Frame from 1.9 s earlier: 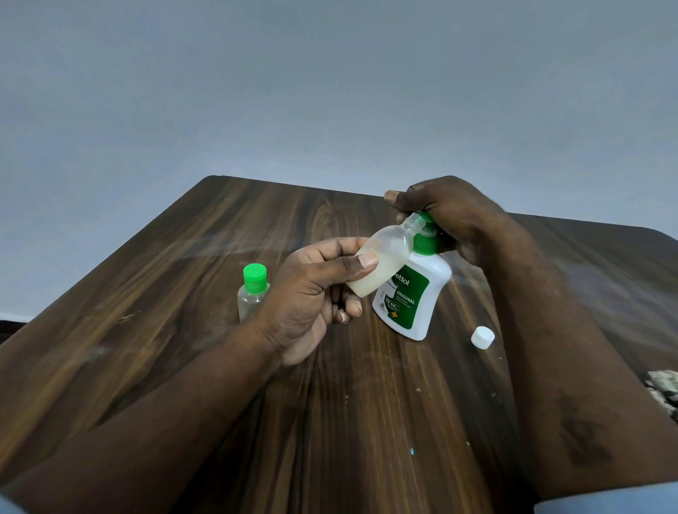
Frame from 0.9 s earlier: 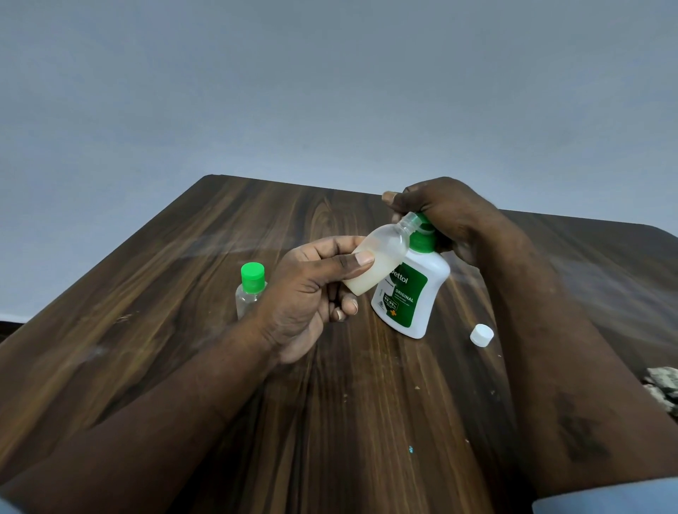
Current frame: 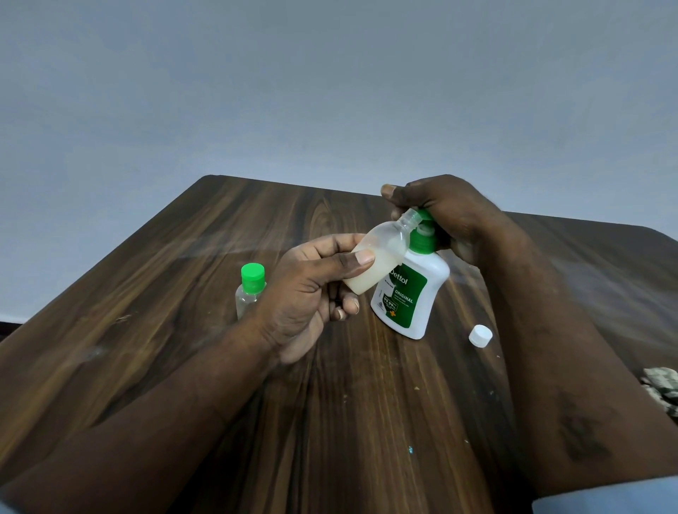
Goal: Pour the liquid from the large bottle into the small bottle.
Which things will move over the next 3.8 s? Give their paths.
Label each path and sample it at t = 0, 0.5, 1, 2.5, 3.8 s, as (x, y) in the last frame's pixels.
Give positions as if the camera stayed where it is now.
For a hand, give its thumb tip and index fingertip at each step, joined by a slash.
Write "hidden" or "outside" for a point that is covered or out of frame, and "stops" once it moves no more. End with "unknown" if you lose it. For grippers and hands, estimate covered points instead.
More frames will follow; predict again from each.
right hand: (377, 190)/(396, 212) (381, 191)/(388, 214) (384, 201)/(379, 214) stops

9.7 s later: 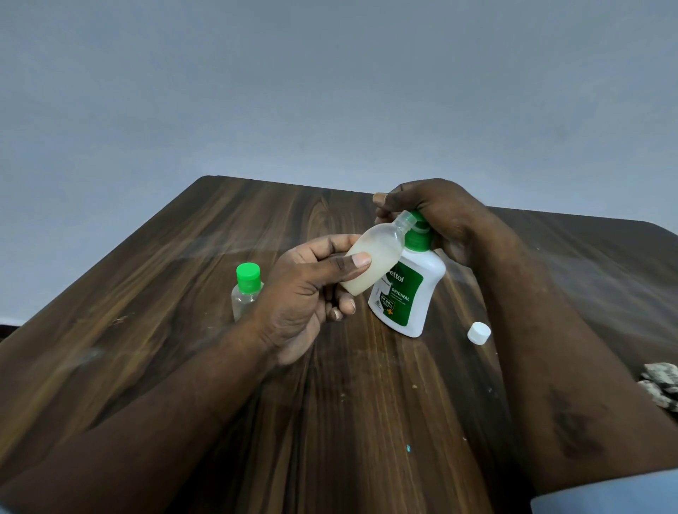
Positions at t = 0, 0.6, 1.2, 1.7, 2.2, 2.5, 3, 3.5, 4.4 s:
right hand: (374, 205)/(378, 218) (376, 206)/(378, 219) (370, 204)/(377, 218) (371, 200)/(383, 214) (370, 190)/(400, 207) (371, 202)/(380, 213) (369, 198)/(396, 211) (369, 191)/(393, 210) (368, 201)/(393, 213)

